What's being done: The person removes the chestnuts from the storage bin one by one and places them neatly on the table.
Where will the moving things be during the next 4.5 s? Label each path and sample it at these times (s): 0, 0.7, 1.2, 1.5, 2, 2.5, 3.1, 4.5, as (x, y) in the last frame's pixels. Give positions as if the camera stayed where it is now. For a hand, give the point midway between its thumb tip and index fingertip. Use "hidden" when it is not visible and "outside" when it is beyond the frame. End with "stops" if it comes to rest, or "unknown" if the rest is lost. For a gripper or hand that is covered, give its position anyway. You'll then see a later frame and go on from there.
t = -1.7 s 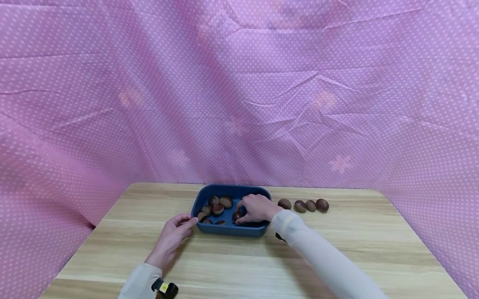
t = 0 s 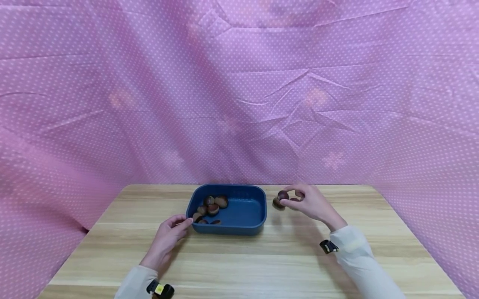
small dark chestnut: (283, 196) (282, 209) (280, 214) stops
right hand: (277, 198) (278, 210) (276, 217) (277, 218) (271, 202) (236, 195) (220, 195) (219, 203)

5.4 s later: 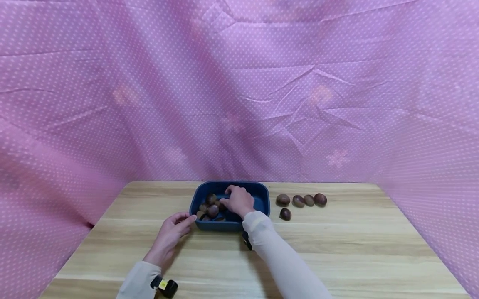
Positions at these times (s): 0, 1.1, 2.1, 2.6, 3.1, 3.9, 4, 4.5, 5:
large oval brown chestnut: (223, 203) (218, 200) (270, 197) (296, 199) (300, 206) (300, 213) stops
right hand: (220, 196) (217, 199) (265, 199) (290, 200) (297, 207) (298, 214) (298, 214) (296, 212) (274, 198)

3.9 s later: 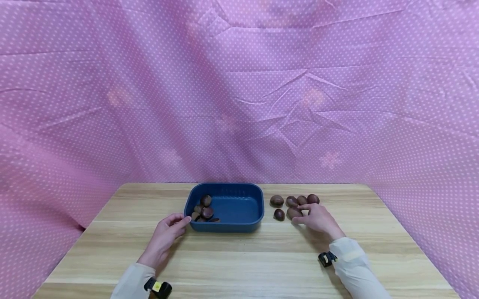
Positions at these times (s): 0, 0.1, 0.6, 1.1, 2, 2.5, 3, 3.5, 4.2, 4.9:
flat-sided brown chestnut: (214, 220) (214, 220) (214, 220) (214, 220) (214, 220) (214, 220) (216, 222) (216, 221) (214, 205) (265, 196)
right hand: (292, 214) (292, 215) (290, 213) (268, 198) (216, 205) (215, 218) (214, 222) (213, 222) (212, 207) (260, 198)

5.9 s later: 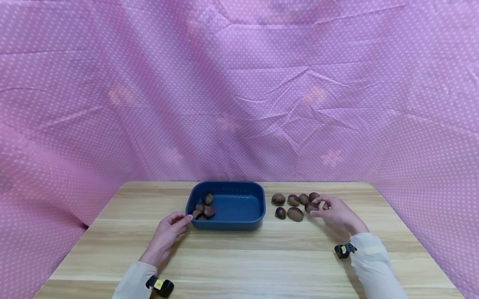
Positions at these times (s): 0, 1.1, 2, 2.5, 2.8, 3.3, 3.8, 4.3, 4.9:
right hand: (307, 208) (306, 207) (257, 185) (220, 195) (213, 199) (209, 208) (206, 213) (206, 214) (210, 206)

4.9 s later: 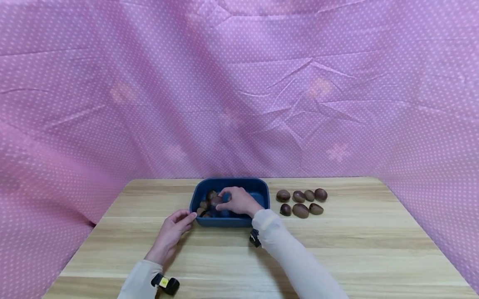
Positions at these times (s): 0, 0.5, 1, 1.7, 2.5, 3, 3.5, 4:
reddish-brown chestnut: (216, 202) (239, 190) (283, 192) (324, 194) (329, 205) stops
right hand: (214, 202) (237, 192) (280, 193) (320, 195) (325, 208) (322, 198) (268, 188) (220, 198)

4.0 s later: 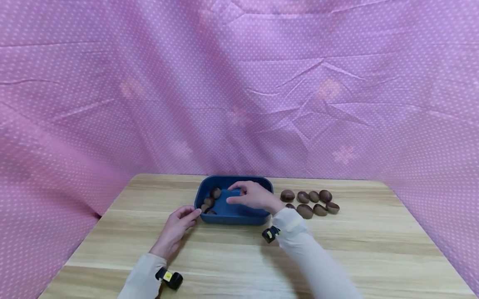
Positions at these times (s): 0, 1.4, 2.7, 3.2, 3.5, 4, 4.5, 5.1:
round brown chestnut: (205, 208) (205, 208) (206, 208) (216, 206) (221, 199) (247, 197) (283, 205) (290, 215)
right hand: (225, 195) (210, 213) (210, 213) (214, 207) (220, 200) (245, 199) (280, 205) (287, 216)

